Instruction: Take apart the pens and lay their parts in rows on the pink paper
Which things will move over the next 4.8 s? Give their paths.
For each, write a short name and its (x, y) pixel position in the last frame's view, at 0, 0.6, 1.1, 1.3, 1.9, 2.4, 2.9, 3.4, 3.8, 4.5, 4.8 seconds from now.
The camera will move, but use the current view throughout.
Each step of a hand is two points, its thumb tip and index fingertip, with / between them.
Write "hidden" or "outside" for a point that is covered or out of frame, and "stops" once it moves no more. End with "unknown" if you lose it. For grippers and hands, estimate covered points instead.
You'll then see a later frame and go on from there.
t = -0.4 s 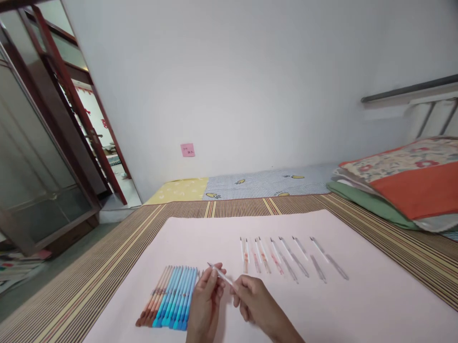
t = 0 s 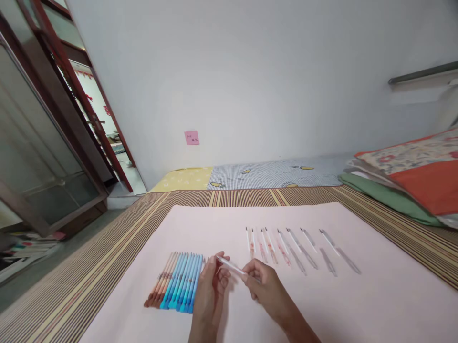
clear pen barrel: hidden hidden hidden hidden hidden (271, 271) (253, 280) stops
left hand: (217, 257)/(222, 255) (216, 260)/(218, 254) (220, 260)/(223, 256) (220, 259)/(222, 267) (218, 259)/(217, 260) (212, 262)/(211, 262) (226, 260)/(225, 265) (230, 264)/(230, 257) (232, 263)/(231, 256) (236, 265)/(235, 257) (238, 267)/(238, 261)
right hand: (241, 274)/(244, 278) (240, 272)/(243, 284) (245, 277)/(245, 278) (247, 279)/(246, 278) (249, 278)/(248, 280) (261, 274)/(267, 281) (246, 287)/(254, 291) (246, 282)/(256, 287) stops

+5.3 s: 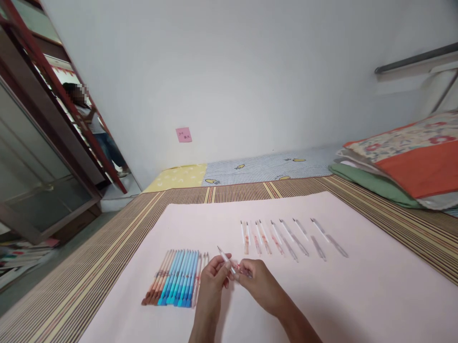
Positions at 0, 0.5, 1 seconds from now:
left hand: (231, 261)/(232, 257) (227, 260)/(229, 255) (224, 257)/(224, 252)

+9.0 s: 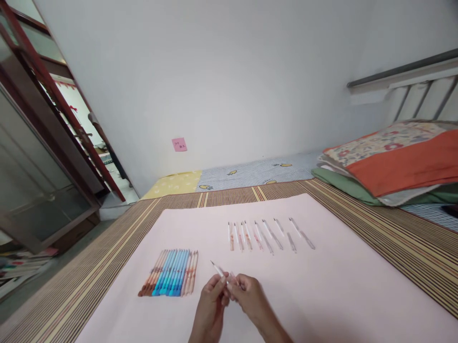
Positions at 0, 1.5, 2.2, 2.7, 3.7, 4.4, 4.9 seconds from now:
white and pink pen with refill: (221, 273) (227, 273) (227, 278) (226, 278) (226, 280) (227, 284) (227, 284)
clear pen barrel: (235, 281) (242, 285) (242, 289) (240, 289) (241, 290) (242, 294) (243, 296)
left hand: (225, 276)/(228, 279) (234, 280)/(236, 286) (235, 284)/(236, 293) (234, 284)/(235, 293) (233, 284)/(234, 294) (231, 284)/(235, 293) (233, 288)/(236, 295)
right hand: (227, 281)/(234, 292) (234, 287)/(239, 294) (235, 293)/(237, 300) stops

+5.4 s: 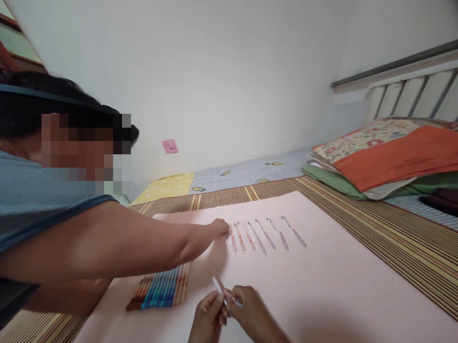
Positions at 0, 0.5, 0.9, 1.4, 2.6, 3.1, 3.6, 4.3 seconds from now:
left hand: (224, 292)/(230, 300) (224, 293)/(230, 298) (223, 293)/(229, 300) (223, 290)/(228, 297) (223, 290)/(227, 294) (222, 291)/(227, 299) (215, 289)/(220, 285) (219, 290)/(223, 286)

